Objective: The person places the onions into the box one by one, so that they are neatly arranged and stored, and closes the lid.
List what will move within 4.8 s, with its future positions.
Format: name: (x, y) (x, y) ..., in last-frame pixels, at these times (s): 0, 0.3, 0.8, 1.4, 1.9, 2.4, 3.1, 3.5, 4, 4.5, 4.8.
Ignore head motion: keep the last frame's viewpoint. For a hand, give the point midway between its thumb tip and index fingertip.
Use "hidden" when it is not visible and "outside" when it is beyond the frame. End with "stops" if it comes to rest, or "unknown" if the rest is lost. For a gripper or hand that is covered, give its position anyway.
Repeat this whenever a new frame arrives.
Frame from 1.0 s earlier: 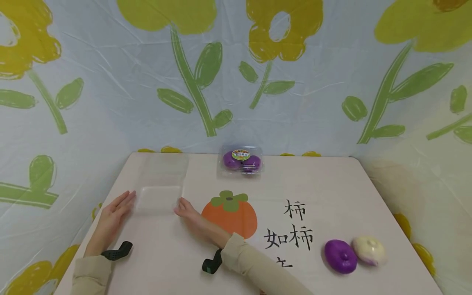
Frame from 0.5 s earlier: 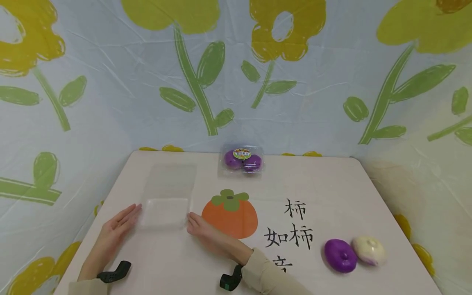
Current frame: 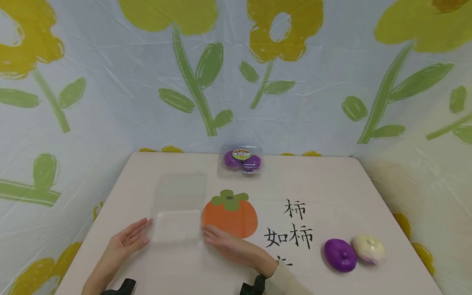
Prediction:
clear plastic clamshell box without label: (178, 221) (188, 225) (208, 230) (233, 232) (240, 231) stops
purple onion: (340, 255) (340, 255) (340, 255) (340, 255) (340, 255) (340, 255) (340, 255) (338, 254) (331, 250) (322, 243) (314, 237)
left hand: (147, 229) (156, 234) (178, 240) (207, 241) (216, 241) (213, 235) (216, 237) stops

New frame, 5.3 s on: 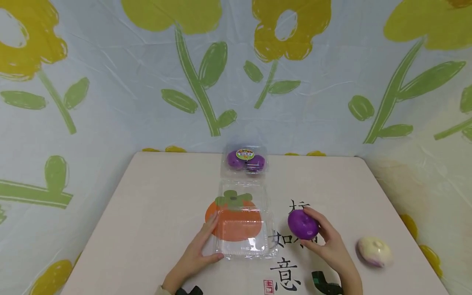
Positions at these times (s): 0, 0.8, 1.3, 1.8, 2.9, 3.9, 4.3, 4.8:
purple onion: (303, 224) (267, 214) (243, 223) (233, 231) stops
right hand: (304, 228) (268, 218) (242, 226) (234, 235) (235, 231) (313, 221) (366, 228) (389, 239)

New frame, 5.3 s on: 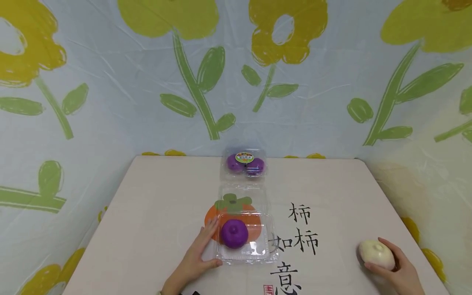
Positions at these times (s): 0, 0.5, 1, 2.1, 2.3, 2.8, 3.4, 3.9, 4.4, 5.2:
cream white onion: (376, 256) (364, 247) (350, 237) (320, 220) (314, 218) (292, 220) (268, 234) (261, 240) stops
right hand: (375, 248) (364, 243) (348, 233) (318, 218) (313, 217) (291, 219) (265, 235) (257, 240) (255, 242) (260, 234)

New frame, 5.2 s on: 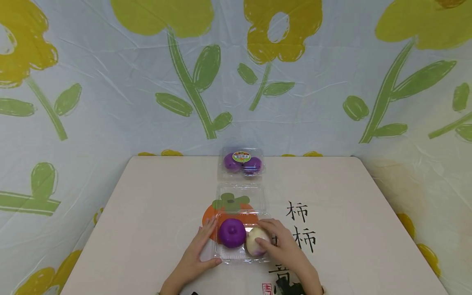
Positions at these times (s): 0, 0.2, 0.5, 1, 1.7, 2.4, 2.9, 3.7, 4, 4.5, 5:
right hand: (258, 233) (263, 226) (271, 215) (272, 210) (268, 211) (269, 211) (270, 210) (271, 213) (270, 217) (273, 220) (278, 222)

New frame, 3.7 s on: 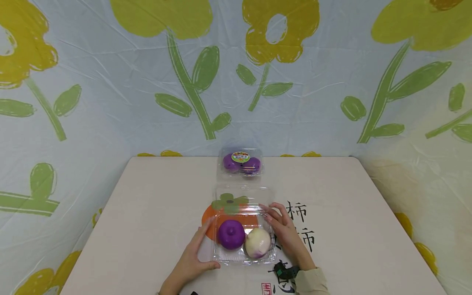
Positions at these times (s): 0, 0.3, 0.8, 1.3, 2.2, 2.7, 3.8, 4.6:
left hand: (216, 245) (215, 244) (217, 248) (215, 243) (214, 255) (223, 268) (216, 263) (215, 240)
right hand: (270, 213) (269, 217) (272, 220) (277, 222) (275, 244) (273, 264) (278, 261) (275, 236)

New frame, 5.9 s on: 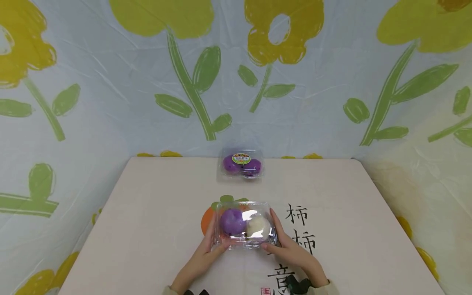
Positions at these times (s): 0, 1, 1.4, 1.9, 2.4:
clear plastic clamshell box without label: (245, 225) (245, 203) stops
purple onion: (233, 222) (234, 200) stops
cream white onion: (258, 228) (257, 206) stops
left hand: (222, 228) (223, 205) stops
right hand: (268, 226) (265, 204) stops

